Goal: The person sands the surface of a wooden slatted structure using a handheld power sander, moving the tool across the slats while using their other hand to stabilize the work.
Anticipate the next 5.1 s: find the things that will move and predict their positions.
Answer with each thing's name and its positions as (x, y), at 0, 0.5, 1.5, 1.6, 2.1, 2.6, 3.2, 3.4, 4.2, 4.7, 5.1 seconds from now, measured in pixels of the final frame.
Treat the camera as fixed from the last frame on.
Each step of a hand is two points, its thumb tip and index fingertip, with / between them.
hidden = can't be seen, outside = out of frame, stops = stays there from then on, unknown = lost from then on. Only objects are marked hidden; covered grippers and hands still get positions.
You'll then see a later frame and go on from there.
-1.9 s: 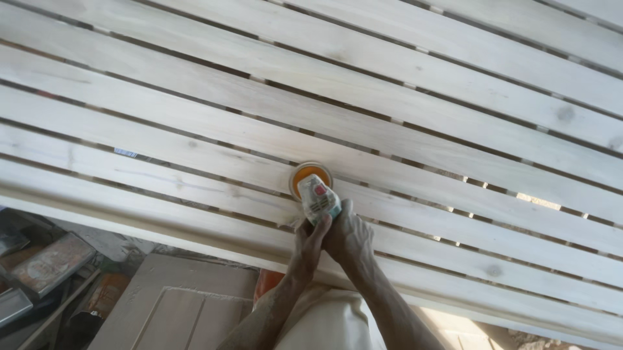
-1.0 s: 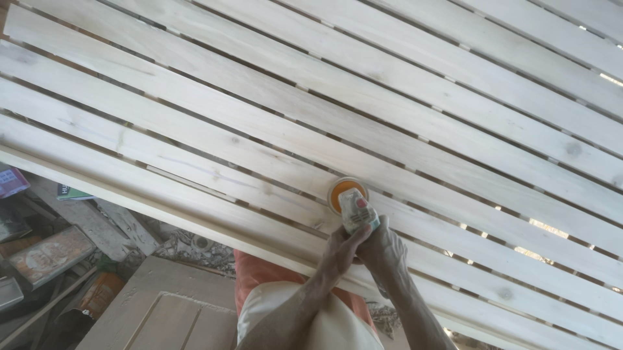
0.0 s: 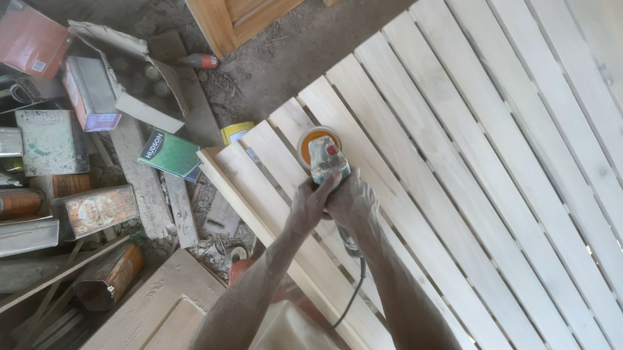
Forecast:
teal power sander with orange disc: (328, 161) (322, 135) (269, 101) (285, 123) (360, 243) outside outside outside (361, 334) (291, 249) (255, 152)
left hand: (335, 173)/(331, 177) (329, 147)/(325, 153) (270, 111)/(286, 114) (290, 138)/(301, 139) (366, 264)/(366, 256) outside (384, 313)/(397, 279) (355, 263)/(347, 224) outside/(367, 348) (301, 273)/(304, 259) (253, 168)/(267, 168)
right hand: (320, 190)/(348, 179) (317, 171)/(343, 156) (269, 139)/(292, 129) (285, 161)/(309, 154) (346, 265)/(370, 267) outside outside outside outside/(376, 347) (292, 274)/(316, 265) (263, 181)/(284, 169)

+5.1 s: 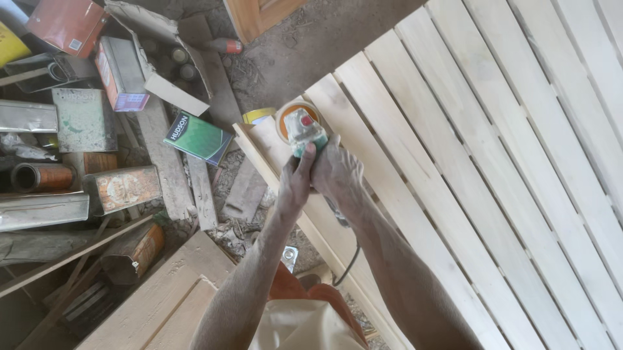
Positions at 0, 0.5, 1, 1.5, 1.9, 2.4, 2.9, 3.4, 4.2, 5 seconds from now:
teal power sander with orange disc: (305, 132) (328, 136) (311, 118) (299, 114) (285, 105) (346, 186) (404, 284) (395, 325) outside (413, 336)
left hand: (307, 148)/(313, 149) (334, 147)/(332, 152) (315, 120)/(318, 127) (303, 125)/(309, 130) (289, 118)/(298, 124) (353, 202)/(357, 193) (412, 313)/(404, 291) outside/(387, 339) outside outside/(410, 348)
right hand: (311, 162)/(331, 151) (330, 170)/(355, 154) (314, 147)/(338, 132) (307, 143)/(327, 133) (297, 135)/(313, 130) (337, 218)/(366, 203) (385, 306)/(413, 305) outside outside outside

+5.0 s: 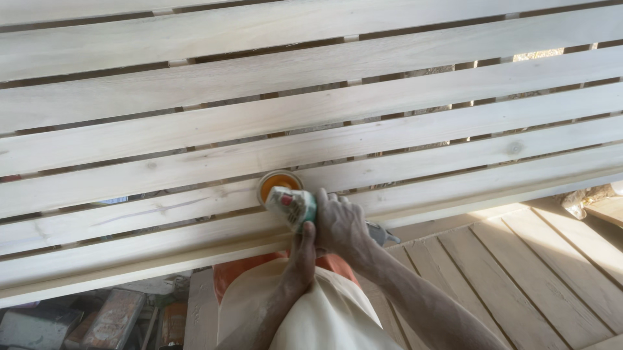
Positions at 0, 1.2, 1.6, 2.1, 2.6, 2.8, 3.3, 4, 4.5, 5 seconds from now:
teal power sander with orange disc: (291, 205) (471, 175) (429, 190) (324, 226) (226, 245) (188, 244) (62, 228) (37, 214) outside (179, 281)
left hand: (307, 226)/(312, 209) (503, 187)/(481, 184) (459, 203)/(444, 197) (347, 240)/(350, 229) (235, 263)/(255, 241) (192, 266)/(216, 243) (58, 246)/(114, 227) (20, 240)/(77, 216) outside/(55, 243) (174, 312)/(199, 277)
right hand: (311, 229)/(321, 205) (478, 197)/(487, 178) (441, 208)/(451, 187) (343, 246)/(348, 217) (248, 264)/(252, 231) (215, 263)/(217, 231) (95, 235)/(102, 210) (71, 226)/(80, 207) (35, 250)/(42, 221) (211, 297)/(212, 262)

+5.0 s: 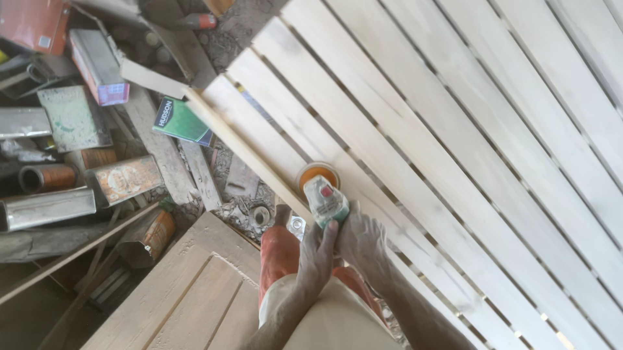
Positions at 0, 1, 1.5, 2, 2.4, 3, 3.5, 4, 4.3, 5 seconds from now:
teal power sander with orange disc: (325, 199) (411, 317) (408, 322) (356, 307) (387, 345) outside outside outside outside outside
left hand: (333, 220)/(335, 211) outside/(413, 338) outside/(406, 344) (359, 341)/(346, 335) outside outside outside outside outside outside
right hand: (328, 233)/(351, 211) outside/(427, 331) outside/(423, 336) (366, 347)/(385, 329) outside outside outside outside outside outside

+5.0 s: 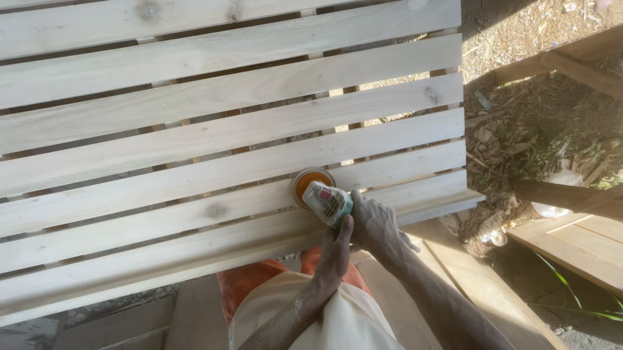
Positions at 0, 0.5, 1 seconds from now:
teal power sander with orange disc: (327, 202) (415, 176) (477, 155)
left hand: (347, 217)/(349, 210) (444, 191)/(436, 183) (513, 164)/(496, 160)
right hand: (345, 238)/(356, 205) (422, 207)/(433, 180) (483, 174)/(490, 161)

